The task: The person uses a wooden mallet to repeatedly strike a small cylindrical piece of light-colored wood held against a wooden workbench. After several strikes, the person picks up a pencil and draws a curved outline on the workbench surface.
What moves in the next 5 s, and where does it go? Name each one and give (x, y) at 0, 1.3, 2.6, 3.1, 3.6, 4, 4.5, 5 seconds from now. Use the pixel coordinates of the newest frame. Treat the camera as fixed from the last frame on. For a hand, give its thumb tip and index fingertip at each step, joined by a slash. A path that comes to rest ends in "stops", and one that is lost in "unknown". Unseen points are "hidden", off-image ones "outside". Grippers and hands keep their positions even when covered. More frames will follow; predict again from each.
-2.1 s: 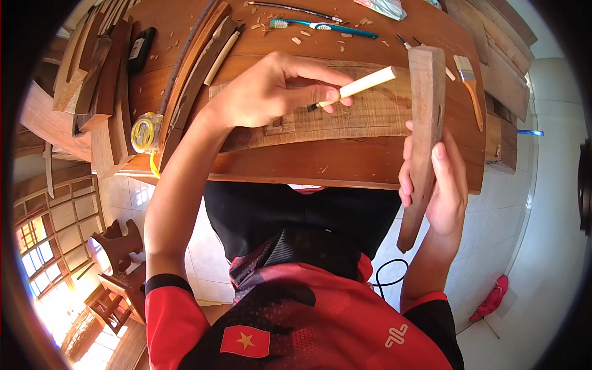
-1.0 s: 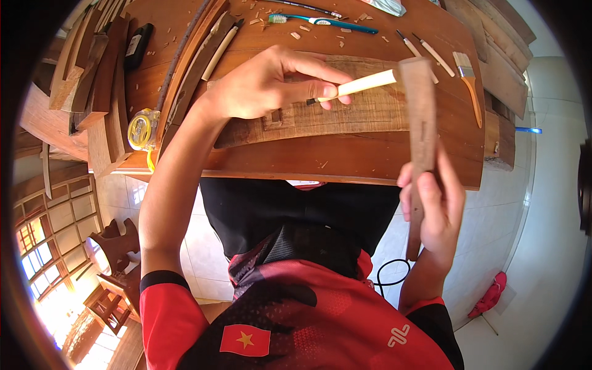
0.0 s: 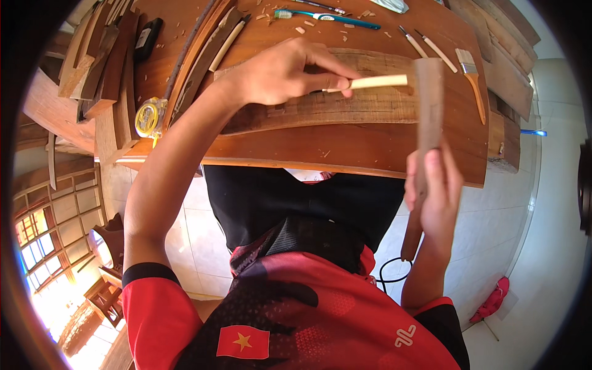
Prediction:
long brown wooden mallet stick: (428, 155) (426, 159) (409, 161) (403, 167) (397, 166) (403, 166) (399, 162) (378, 158)
small chisel with pale wooden handle: (361, 83) (360, 84) (357, 87) (353, 89) (354, 87) (352, 89) (349, 89) (342, 81)
left hand: (343, 86)/(353, 78) (340, 84)/(343, 82) (333, 88)/(341, 82) (333, 91)/(340, 83) (335, 89)/(340, 82) (333, 91)/(339, 85) (331, 92)/(338, 85) (326, 92)/(325, 84)
right hand: (434, 148)/(426, 122) (427, 145)/(419, 123) (409, 150)/(409, 125) (414, 151)/(406, 129) (406, 150)/(395, 128) (407, 151)/(396, 129) (404, 149)/(396, 126) (385, 148)/(379, 122)

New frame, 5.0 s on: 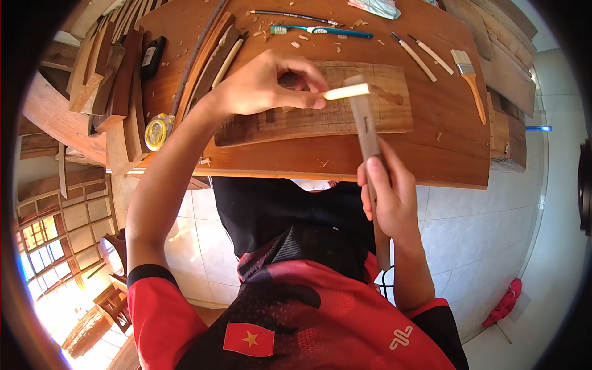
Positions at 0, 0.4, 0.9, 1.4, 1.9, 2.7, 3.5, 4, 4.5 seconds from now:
long brown wooden mallet stick: (374, 166) (378, 141) (326, 112) (291, 105) (282, 113) (331, 53) (381, 76) (426, 117) (423, 110)
small chisel with pale wooden handle: (335, 93) (261, 86) (203, 105) (212, 102) (218, 102) (214, 102) (340, 94) (373, 112) (363, 110)
left hand: (319, 105)/(319, 97) (254, 106)/(256, 100) (201, 111)/(213, 100) (215, 110)/(223, 99) (222, 109)/(228, 100) (216, 106)/(224, 99) (317, 108)/(321, 93) (252, 120)/(254, 90) (234, 73)/(229, 49)
right hand: (379, 156)/(373, 131) (359, 144)/(365, 113) (303, 117)/(320, 92) (283, 120)/(287, 80) (291, 131)/(283, 91) (286, 54)/(310, 37) (341, 82)/(356, 63) (396, 108)/(409, 106) (388, 105)/(404, 101)

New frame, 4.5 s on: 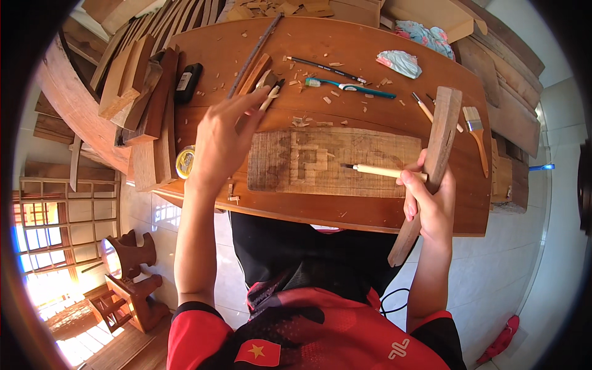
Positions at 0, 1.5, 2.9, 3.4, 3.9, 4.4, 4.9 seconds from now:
long brown wooden mallet stick: (433, 174) (464, 201) (365, 159) (362, 157) stops
small chisel with pale wooden handle: (383, 171) (446, 166) (332, 158) stops
left hand: (273, 122)/(270, 97) (284, 156)/(284, 152) (284, 169)/(292, 154) (287, 177)/(282, 140) (302, 189)/(285, 135) (302, 188)/(287, 134) unknown
right hand: (405, 169)/(418, 165) (459, 179)/(462, 181) (357, 169)/(365, 154) (357, 168)/(364, 154) (358, 169)/(365, 153) (357, 171)/(367, 158) (356, 169)/(362, 157)

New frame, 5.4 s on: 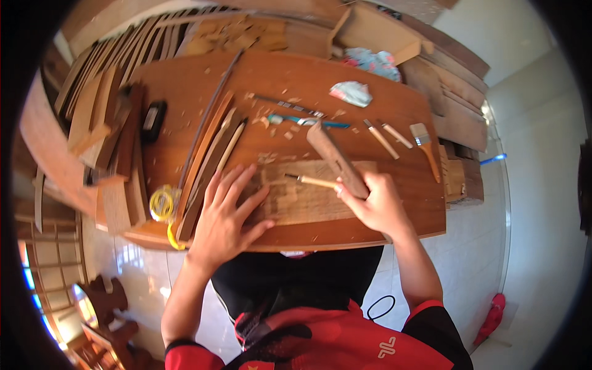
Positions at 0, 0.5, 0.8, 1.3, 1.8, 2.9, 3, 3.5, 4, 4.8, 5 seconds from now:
long brown wooden mallet stick: (352, 180) (370, 198) (373, 198) (375, 198) (373, 200) (373, 188) (369, 187) (367, 168) (366, 162) (392, 217) (381, 218)
small chisel with pale wooden handle: (319, 182) (338, 193) (341, 186) (342, 187) (340, 191) (336, 191) (331, 192) (330, 182) (325, 179) (327, 173) (323, 173)
left hand: (269, 223)/(263, 190) (260, 211)/(263, 203) (264, 223)/(266, 211) (257, 203)/(259, 199) (257, 195)/(256, 196) (263, 187)/(261, 181) (276, 182)/(277, 176) (329, 175)/(334, 166) (328, 179)/(333, 176) (317, 175)/(327, 172) (312, 174)/(324, 172)
right hand: (339, 189)/(345, 181) (354, 201)/(356, 198) (354, 197)/(355, 198) (355, 198)/(357, 198) (353, 201)/(355, 200) (351, 196)/(353, 198) (347, 195)/(349, 197) (343, 182)/(348, 184) (341, 178)/(351, 180) (383, 233)/(388, 203) (370, 236)/(382, 207)

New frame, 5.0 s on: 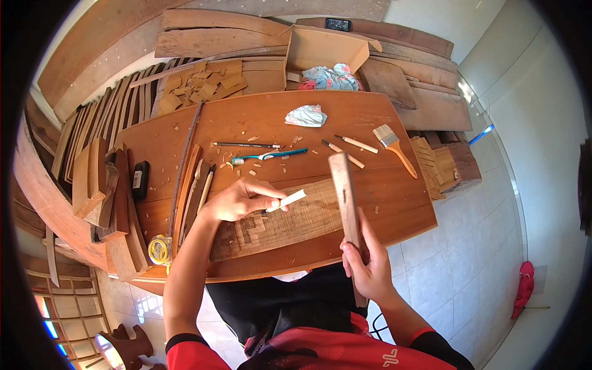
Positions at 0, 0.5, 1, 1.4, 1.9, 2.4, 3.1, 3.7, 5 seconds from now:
long brown wooden mallet stick: (352, 229) (337, 235) (346, 240) (341, 243) (343, 245) (345, 245) (364, 240) (343, 247) (340, 246)
left hand: (276, 204)/(287, 199) (276, 202)/(287, 199) (284, 202)/(292, 197) (285, 204)/(291, 201) (286, 204)/(289, 203) (290, 205)/(293, 202) (286, 206)/(292, 203) (284, 206)/(290, 203) (281, 209)/(286, 204)
right hand: (342, 249)/(351, 219) (335, 252)/(343, 222) (344, 251)/(345, 221) (344, 251)/(346, 222) (344, 252)/(344, 226) (346, 251)/(348, 226) (354, 251)/(356, 228) (344, 252)/(346, 227) (344, 250)/(341, 232)

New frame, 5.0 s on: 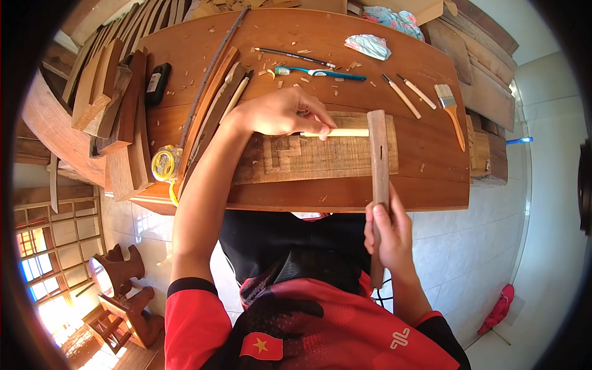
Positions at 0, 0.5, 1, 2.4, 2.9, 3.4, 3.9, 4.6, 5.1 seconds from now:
long brown wooden mallet stick: (380, 196) (377, 194) (376, 192) (366, 188) (378, 181) (377, 178) (378, 183) (384, 183) (382, 187)
small chisel with pale wooden handle: (331, 133) (328, 133) (324, 134) (317, 132) (274, 89) (303, 112) (320, 114) (322, 125) (320, 127)
left hand: (325, 135)/(330, 131) (325, 137)/(326, 134) (316, 136)/(320, 134) (313, 134)/(315, 132) (271, 88)/(276, 93) (299, 119)/(300, 110) (314, 120)/(319, 110) (322, 131)/(322, 123) (320, 132)/(318, 128)
right hand: (386, 202)/(384, 180) (378, 203)/(382, 174) (373, 199)/(376, 170) (364, 197)/(366, 168) (376, 188)/(374, 162) (373, 187)/(372, 161) (375, 192)/(374, 166) (377, 189)/(377, 164) (376, 193)/(374, 168)

